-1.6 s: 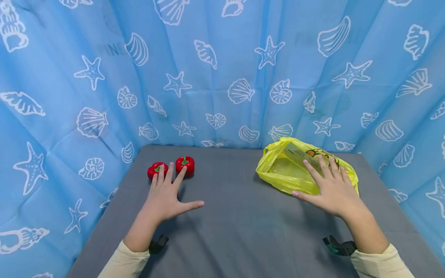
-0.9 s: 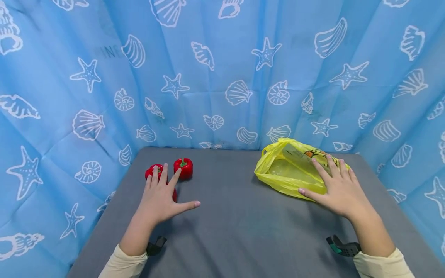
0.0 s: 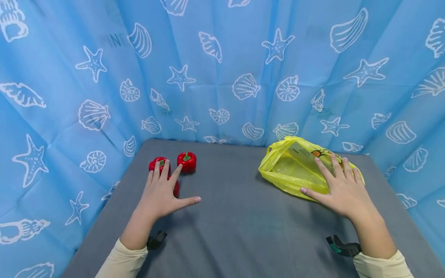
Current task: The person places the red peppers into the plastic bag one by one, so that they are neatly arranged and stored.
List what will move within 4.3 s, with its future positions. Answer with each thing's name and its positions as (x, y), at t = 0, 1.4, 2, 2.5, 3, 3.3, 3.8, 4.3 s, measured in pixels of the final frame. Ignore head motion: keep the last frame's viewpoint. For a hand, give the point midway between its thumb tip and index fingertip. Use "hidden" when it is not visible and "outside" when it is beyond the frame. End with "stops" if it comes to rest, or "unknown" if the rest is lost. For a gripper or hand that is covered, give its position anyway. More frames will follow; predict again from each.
red bell pepper: (170, 188) (170, 188) (170, 188) (170, 188) (167, 188) (168, 189) (181, 189) (205, 188)
left hand: (192, 182) (178, 178) (168, 181) (171, 185) (172, 187) (173, 188) (186, 189) (210, 187)
right hand: (313, 173) (355, 168) (365, 173) (362, 175) stops

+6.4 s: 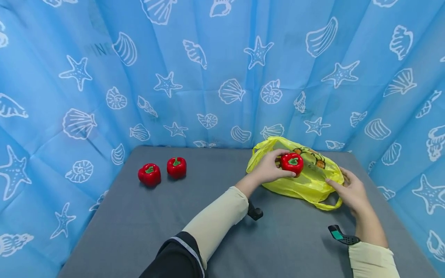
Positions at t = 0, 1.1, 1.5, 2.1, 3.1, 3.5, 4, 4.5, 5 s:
red bell pepper: (292, 164) (302, 175) stops
left hand: (298, 163) (308, 176) (310, 176) (296, 173) (203, 153) (190, 155) (178, 158) (181, 161) (181, 164)

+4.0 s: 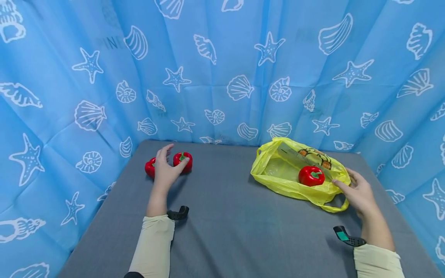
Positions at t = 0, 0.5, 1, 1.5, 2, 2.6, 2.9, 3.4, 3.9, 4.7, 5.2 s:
red bell pepper: (183, 162) (183, 162) (183, 161) (183, 161) (190, 162) (194, 161) (196, 161) (201, 161) (210, 164) (226, 166) (237, 166)
left hand: (185, 153) (187, 156) (187, 159) (189, 158) (194, 160) (199, 158) (201, 158) (206, 159) (215, 162) (231, 165) (243, 164)

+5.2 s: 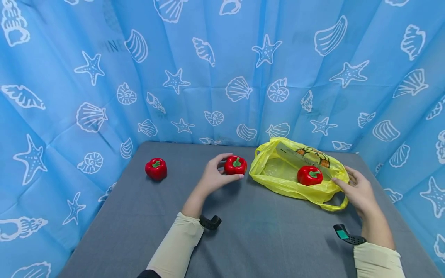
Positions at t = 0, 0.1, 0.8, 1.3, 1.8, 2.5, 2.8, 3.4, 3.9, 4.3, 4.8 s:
red bell pepper: (236, 166) (238, 166) (257, 164) (273, 164) (284, 167) (291, 166) (291, 166) (292, 170) (296, 171) stops
left hand: (242, 164) (244, 163) (264, 163) (281, 163) (291, 166) (297, 165) (297, 164) (298, 168) (301, 169) stops

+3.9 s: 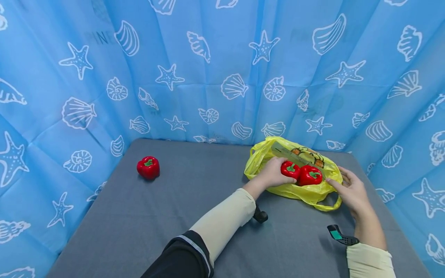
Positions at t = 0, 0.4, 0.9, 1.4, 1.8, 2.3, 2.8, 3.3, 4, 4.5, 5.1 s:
left hand: (296, 169) (298, 170) (295, 171) (258, 162) (209, 155) (163, 151) (149, 155) (148, 159) (151, 163) (152, 164) (157, 161)

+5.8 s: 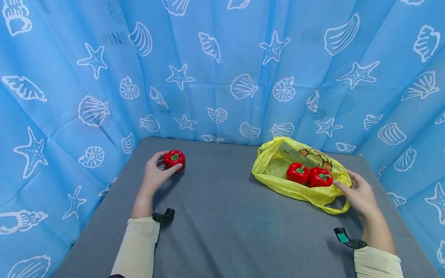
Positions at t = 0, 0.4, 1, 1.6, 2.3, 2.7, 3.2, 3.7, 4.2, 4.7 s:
red bell pepper: (174, 161) (180, 160) (188, 162) (204, 158) (242, 157) (261, 159) (277, 160) (280, 162) stops
left hand: (178, 158) (183, 157) (191, 159) (208, 155) (247, 156) (267, 158) (284, 159) (286, 159) (285, 161) (285, 164)

